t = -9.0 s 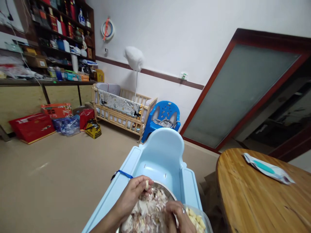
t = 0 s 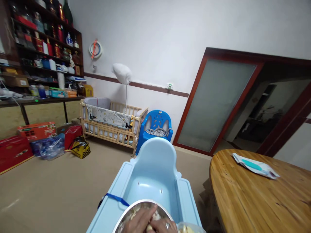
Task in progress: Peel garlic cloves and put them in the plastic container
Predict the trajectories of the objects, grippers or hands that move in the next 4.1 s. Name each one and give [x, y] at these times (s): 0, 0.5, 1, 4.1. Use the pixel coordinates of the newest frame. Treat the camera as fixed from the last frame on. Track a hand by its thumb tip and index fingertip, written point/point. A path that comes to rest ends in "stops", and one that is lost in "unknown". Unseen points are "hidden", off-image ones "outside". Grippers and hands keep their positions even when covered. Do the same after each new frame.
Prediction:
pale garlic clove: [150, 228] [161, 218] [175, 221] hidden
left hand: [148, 226]/[157, 205] [147, 210]/[155, 204] [141, 221]/[145, 210] [136, 212]/outside

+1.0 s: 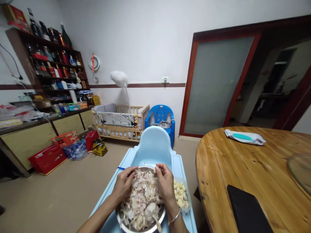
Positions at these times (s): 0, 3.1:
left hand: [135, 172]/[139, 168] [126, 159]/[128, 172]

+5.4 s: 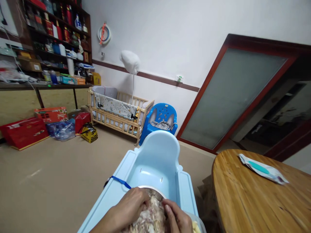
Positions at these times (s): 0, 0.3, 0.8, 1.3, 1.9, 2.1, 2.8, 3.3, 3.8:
pile of papery garlic skins: [151, 218] [148, 218] [148, 219] [149, 222] [148, 223] [149, 224] [150, 224] [149, 225] [145, 226]
left hand: [143, 204]/[149, 209] [149, 199]/[156, 203] [147, 204]/[161, 201] [150, 208]/[157, 207] [150, 204]/[153, 203] [148, 206]/[156, 204] [153, 210]/[163, 198] [150, 211]/[153, 213] [146, 205]/[146, 211]
right hand: [168, 204]/[162, 201] [161, 205]/[156, 196] [162, 202]/[158, 193] [163, 203]/[158, 197] [159, 206]/[156, 198] [154, 214]/[155, 198] [160, 204]/[156, 211] [158, 208]/[155, 203] [156, 211]/[153, 204]

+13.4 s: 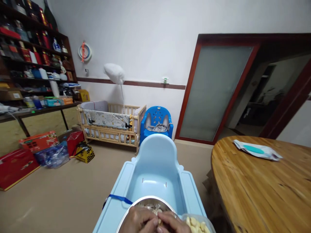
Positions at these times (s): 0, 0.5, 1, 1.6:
small garlic clove: [159, 221] [158, 222] [162, 217] [167, 211]
left hand: [154, 219]/outside [152, 218]/[154, 229] [149, 216]/[150, 227] [149, 224]/[154, 231]

